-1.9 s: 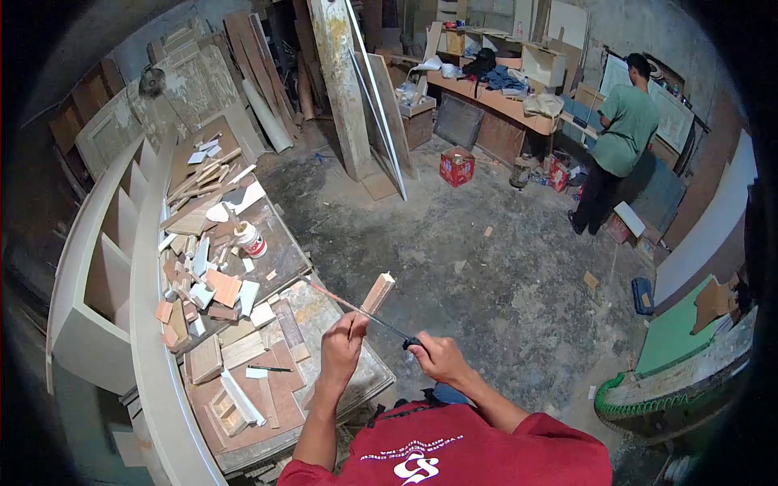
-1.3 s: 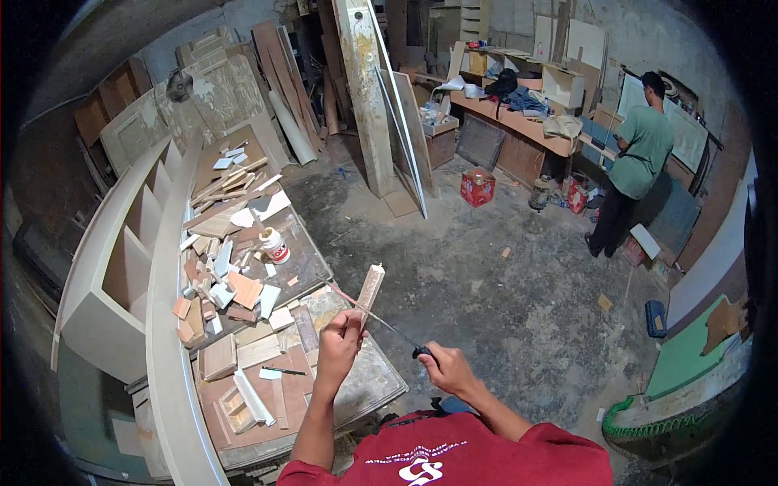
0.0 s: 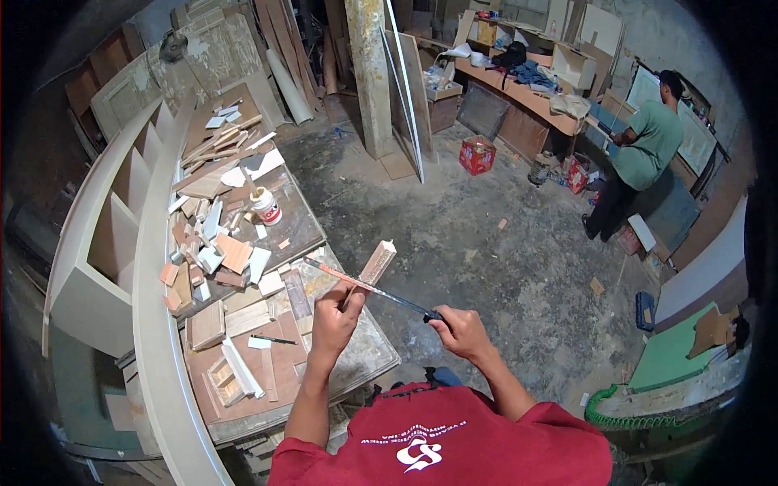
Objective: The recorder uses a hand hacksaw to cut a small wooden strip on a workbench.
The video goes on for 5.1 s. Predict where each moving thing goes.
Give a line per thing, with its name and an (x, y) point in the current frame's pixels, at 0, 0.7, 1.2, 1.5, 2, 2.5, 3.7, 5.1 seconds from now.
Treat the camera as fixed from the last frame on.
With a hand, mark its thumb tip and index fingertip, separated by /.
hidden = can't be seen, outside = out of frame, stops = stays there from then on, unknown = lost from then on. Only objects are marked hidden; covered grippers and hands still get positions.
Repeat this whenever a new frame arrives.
small hacksaw with black handle: (379, 293) (376, 298) (369, 294) (365, 293) (392, 291) (383, 305) (400, 333) (402, 340)
long narrow wooden strip: (351, 298) (350, 294) (343, 302) (338, 307) (340, 317) (338, 318) (360, 350) (365, 368)
left hand: (361, 291)/(362, 293) (365, 285)/(360, 282) (358, 297)/(352, 297) (354, 298)/(344, 302) (357, 306)/(349, 307) (357, 308)/(347, 303) (393, 332)/(382, 329) (402, 357)/(394, 356)
right hand: (431, 324)/(443, 323) (427, 330)/(435, 325) (419, 325)/(428, 322) (416, 323)/(425, 319) (441, 309)/(447, 301) (423, 334)/(427, 328) (420, 358)/(426, 362) (416, 366)/(426, 375)

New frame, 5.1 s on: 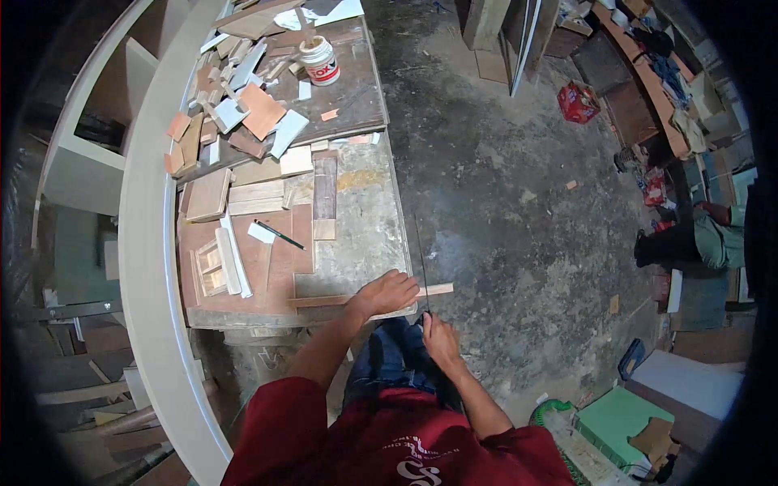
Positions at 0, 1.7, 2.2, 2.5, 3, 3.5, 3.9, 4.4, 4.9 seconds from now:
small hacksaw with black handle: (424, 277) (419, 312) (418, 297) (420, 312) (419, 275) (420, 274) (407, 283) (419, 296) (419, 270)
right hand: (426, 316)/(431, 326) (423, 345)/(428, 348) (419, 333)/(423, 338) (420, 336)/(425, 341) (420, 324)/(424, 330) (420, 325)/(424, 329) (418, 324)/(419, 328) (419, 334)/(422, 340) (420, 315)/(424, 322)

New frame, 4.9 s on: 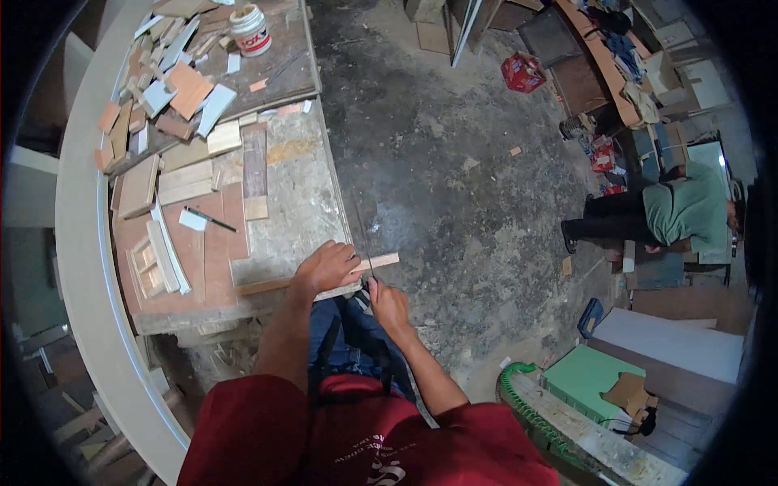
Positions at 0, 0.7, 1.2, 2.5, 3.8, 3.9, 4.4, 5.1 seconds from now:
small hacksaw with black handle: (366, 245) (370, 241) (372, 272) (383, 297) (299, 238) (298, 241) (303, 235) (309, 225)
long narrow wooden strip: (319, 276) (319, 280) (317, 283) (324, 274) (165, 343) (163, 351) (157, 351) (173, 304)
left hand: (359, 278)/(353, 267) (364, 279)/(357, 268) (360, 282)/(356, 270) (359, 271)/(352, 259) (210, 324)/(157, 326) (205, 330)/(148, 335) (195, 329)/(141, 335) (222, 267)/(182, 233)
right hand: (372, 294)/(377, 300) (372, 294)/(378, 300) (376, 305)/(382, 310) (392, 336)/(401, 340) (354, 267)/(374, 238) (354, 270)/(375, 241) unknown

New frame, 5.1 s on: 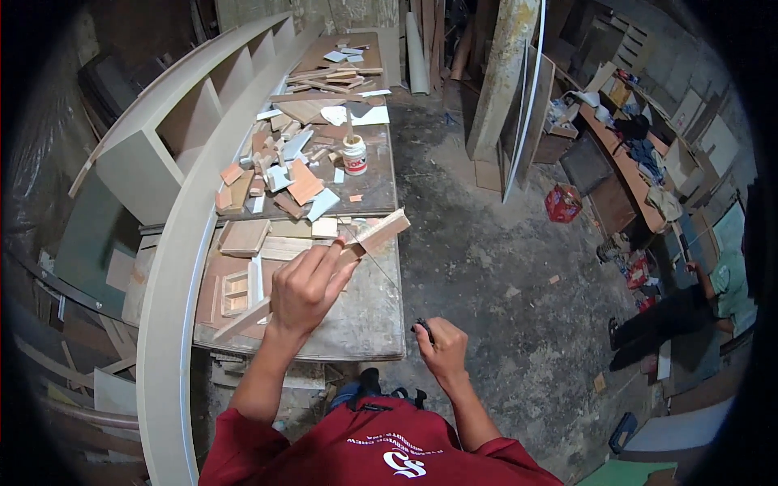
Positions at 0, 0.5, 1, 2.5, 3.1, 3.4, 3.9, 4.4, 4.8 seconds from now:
small hacksaw with black handle: (388, 281) (405, 297) (413, 358) (417, 346) (416, 343) (417, 348) (415, 331) (415, 350) (415, 350)
long narrow wooden strip: (314, 276) (336, 291) (366, 347) stops
left hand: (349, 268)/(342, 242) (382, 283)/(370, 273) (402, 348)/(399, 337) (407, 352)/(405, 344) stops
right hand: (416, 329)/(432, 336) (424, 357)/(436, 365) (419, 393)/(428, 398) (420, 376)/(429, 383) (422, 372)/(432, 379) (422, 376)/(431, 382) (419, 366)/(427, 372) (420, 375)/(426, 381) (421, 378)/(427, 385)

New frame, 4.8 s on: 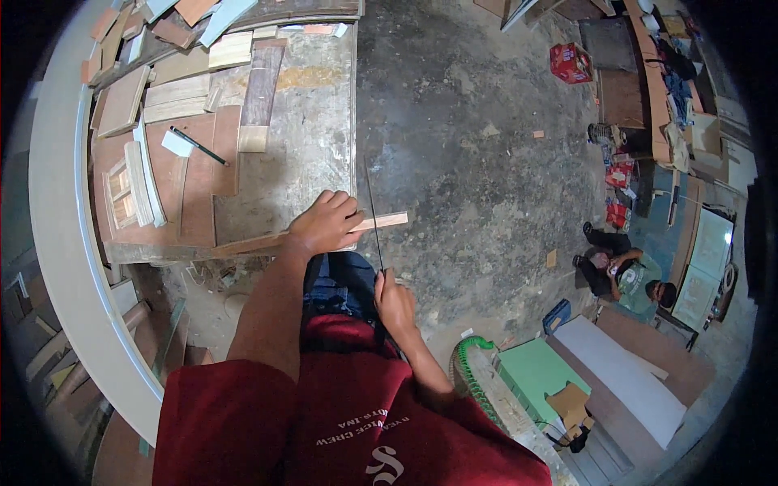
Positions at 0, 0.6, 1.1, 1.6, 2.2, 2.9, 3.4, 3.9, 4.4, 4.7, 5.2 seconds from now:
small hacksaw with black handle: (374, 224) (378, 206) (376, 241) (378, 193) (381, 245) (379, 231) (396, 254) (390, 238) (386, 227) (383, 228) (381, 216)
right hand: (380, 269)/(387, 274) (379, 261)/(385, 266) (380, 281)/(385, 284) (376, 251)/(383, 252) (376, 274)/(380, 277) (378, 278)/(383, 281) (387, 298)/(390, 301) (384, 286)/(387, 290) (382, 276)/(376, 287) (382, 278)/(369, 294) (382, 266)/(373, 283)

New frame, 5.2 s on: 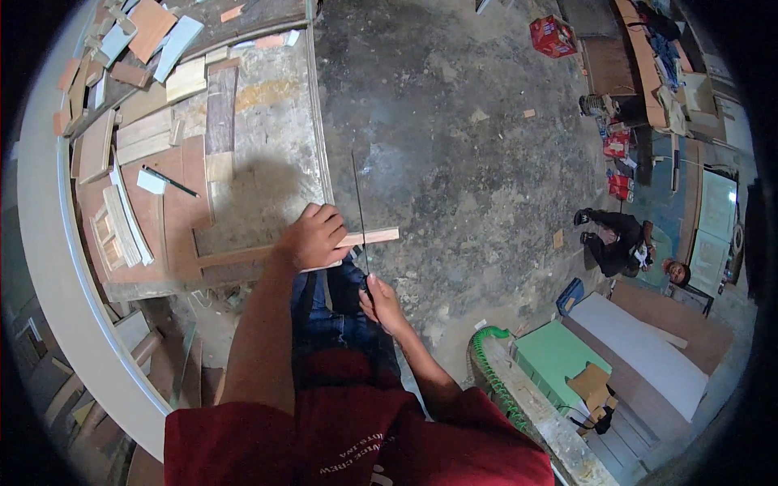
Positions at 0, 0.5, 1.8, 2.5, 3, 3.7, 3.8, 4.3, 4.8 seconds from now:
small hacksaw with black handle: (362, 227) (365, 266) (360, 228) (359, 194) (363, 256) (362, 239) (364, 246) (363, 198) (360, 244)
right hand: (370, 279)/(364, 297) (371, 285)/(367, 303) (367, 265)/(363, 290) (369, 254)/(362, 281) (367, 286)/(363, 304) (371, 281)/(365, 308) (373, 284)/(369, 315) (367, 261)/(363, 289) (366, 284)/(361, 311)

